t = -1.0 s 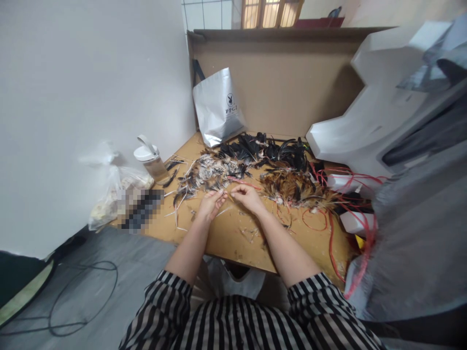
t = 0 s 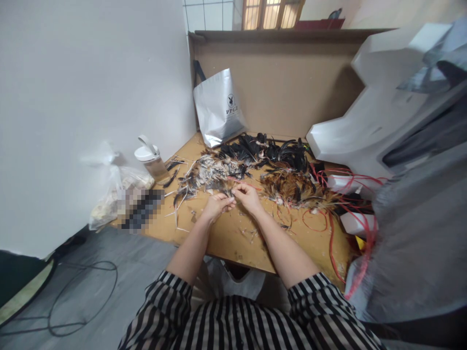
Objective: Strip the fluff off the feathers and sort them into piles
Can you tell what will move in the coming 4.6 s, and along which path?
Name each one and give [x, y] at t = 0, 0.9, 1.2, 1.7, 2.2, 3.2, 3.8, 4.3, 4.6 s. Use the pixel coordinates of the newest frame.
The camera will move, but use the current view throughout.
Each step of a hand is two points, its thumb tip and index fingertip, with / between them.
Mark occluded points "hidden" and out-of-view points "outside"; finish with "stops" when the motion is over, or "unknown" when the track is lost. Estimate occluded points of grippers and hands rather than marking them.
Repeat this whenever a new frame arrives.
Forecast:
small bunch of brown-grey feathers: [226, 190] [227, 189] [219, 185] [222, 185] [219, 184] [193, 185] [193, 185] [208, 184] [211, 184]
loose clump of brown feathers: hidden hidden hidden hidden hidden hidden [220, 185] [241, 196] [241, 199]
left hand: [233, 199]/[232, 201] [233, 198]/[233, 200] [225, 192]/[226, 193] [226, 191]/[226, 194] [221, 189]/[221, 190] [195, 185]/[197, 186] [197, 184]/[199, 186] [215, 187]/[216, 188] [217, 188]/[218, 189]
right hand: [233, 191]/[233, 192] [231, 192]/[232, 195] [232, 191]/[230, 190] [226, 198]/[222, 199] [229, 197]/[225, 196] [220, 196]/[225, 191] [223, 189]/[221, 187] [243, 202]/[245, 198] [254, 195]/[253, 194]

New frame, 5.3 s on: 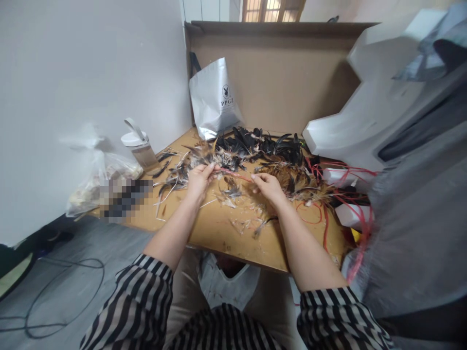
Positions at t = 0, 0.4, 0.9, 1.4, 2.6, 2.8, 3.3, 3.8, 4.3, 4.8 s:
small bunch of brown-grey feathers: [209, 161] [210, 171] [224, 181] [229, 183] [227, 180] [228, 179] [227, 179] [216, 173] [218, 174] [227, 180]
left hand: [214, 166]/[214, 167] [215, 175]/[215, 178] [226, 187]/[228, 188] [230, 190]/[232, 192] [230, 187]/[231, 189] [231, 188]/[231, 190] [230, 186]/[229, 190] [218, 177]/[219, 181] [221, 179]/[222, 181] [227, 186]/[229, 188]
right hand: [252, 177]/[250, 180] [244, 194]/[243, 190] [246, 185]/[241, 182] [243, 186]/[238, 185] [234, 182]/[232, 184] [234, 183]/[233, 185] [232, 184]/[231, 185] [241, 184]/[239, 182] [241, 184]/[239, 183] [241, 180]/[237, 180]

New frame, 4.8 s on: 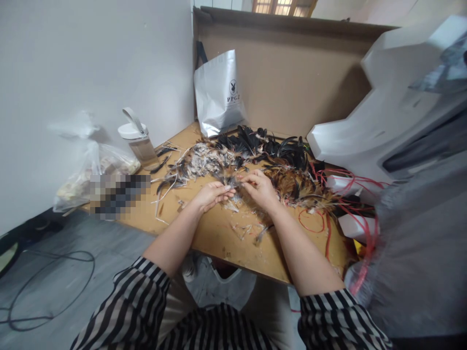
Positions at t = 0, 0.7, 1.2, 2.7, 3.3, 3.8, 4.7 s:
small bunch of brown-grey feathers: [230, 182] [230, 178] [230, 179] [221, 174] [229, 179] stops
left hand: [230, 188]/[231, 190] [229, 185]/[232, 185] [230, 187]/[233, 188] [223, 180]/[223, 181] [230, 187]/[231, 187] [229, 185]/[228, 185] [233, 188]/[232, 188]
right hand: [245, 183]/[241, 183] [236, 180]/[236, 184] [235, 182]/[236, 185] [241, 186]/[240, 188] [233, 185]/[231, 186] [235, 184]/[231, 184] [235, 185]/[238, 188]

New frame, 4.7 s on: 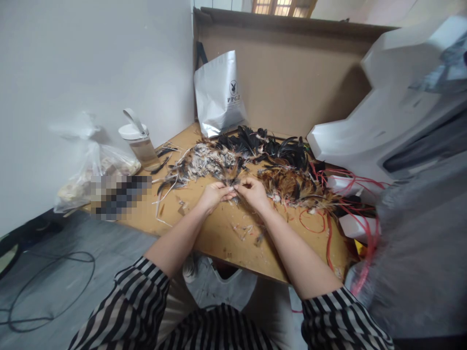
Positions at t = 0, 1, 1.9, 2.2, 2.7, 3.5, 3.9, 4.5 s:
left hand: [234, 189]/[233, 189] [234, 190]/[234, 189] [231, 186]/[232, 187] [231, 186]/[233, 189] [235, 191]/[234, 193] [234, 190]/[235, 193] [235, 192]/[233, 198] [237, 194]/[238, 197]

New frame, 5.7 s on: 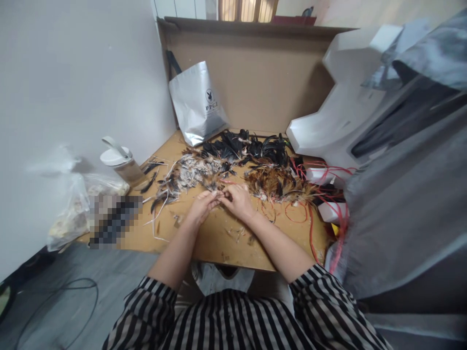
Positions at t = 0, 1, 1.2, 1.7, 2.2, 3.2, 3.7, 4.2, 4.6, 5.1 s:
small bunch of brown-grey feathers: [214, 185] [199, 181] [201, 181] [206, 179] [211, 185] [218, 189] [220, 188] [221, 189] [225, 192] [251, 177]
short red strip: hidden [228, 183] [223, 181] [225, 181] [223, 188] [223, 199] [225, 208] [223, 209] [217, 205] [208, 199]
left hand: [216, 193]/[219, 194] [199, 186]/[200, 185] [200, 187]/[200, 186] [204, 189]/[206, 187] [214, 194]/[217, 193] [221, 198]/[224, 199] [222, 199]/[224, 198] [223, 199]/[223, 201] [216, 194]/[218, 195] [203, 190]/[202, 197]
right hand: [221, 198]/[225, 195] [248, 189]/[247, 190] [232, 184]/[232, 184] [229, 183]/[227, 185] [223, 198]/[224, 198] [228, 194]/[226, 195] [228, 195]/[226, 196] [227, 197]/[227, 197] [238, 188]/[237, 189] [259, 178]/[259, 181]

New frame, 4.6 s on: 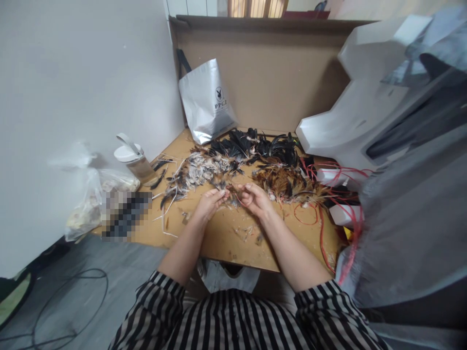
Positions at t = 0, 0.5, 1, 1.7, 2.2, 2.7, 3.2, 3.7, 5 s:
small bunch of brown-grey feathers: [233, 191] [261, 177] [254, 177] [244, 189] [235, 191] [232, 191] [231, 193] [234, 191] [230, 189]
short red strip: [227, 202] [220, 196] [210, 189] stops
left hand: [224, 193]/[226, 193] [211, 188]/[210, 195] unknown
right hand: [247, 187]/[246, 188] [269, 177]/[269, 180] [253, 184]/[254, 184] [248, 186]/[250, 186] [243, 189]/[244, 189] [241, 193]/[238, 192] [238, 201]/[233, 199] [239, 193]/[238, 194] [233, 197]/[233, 195]

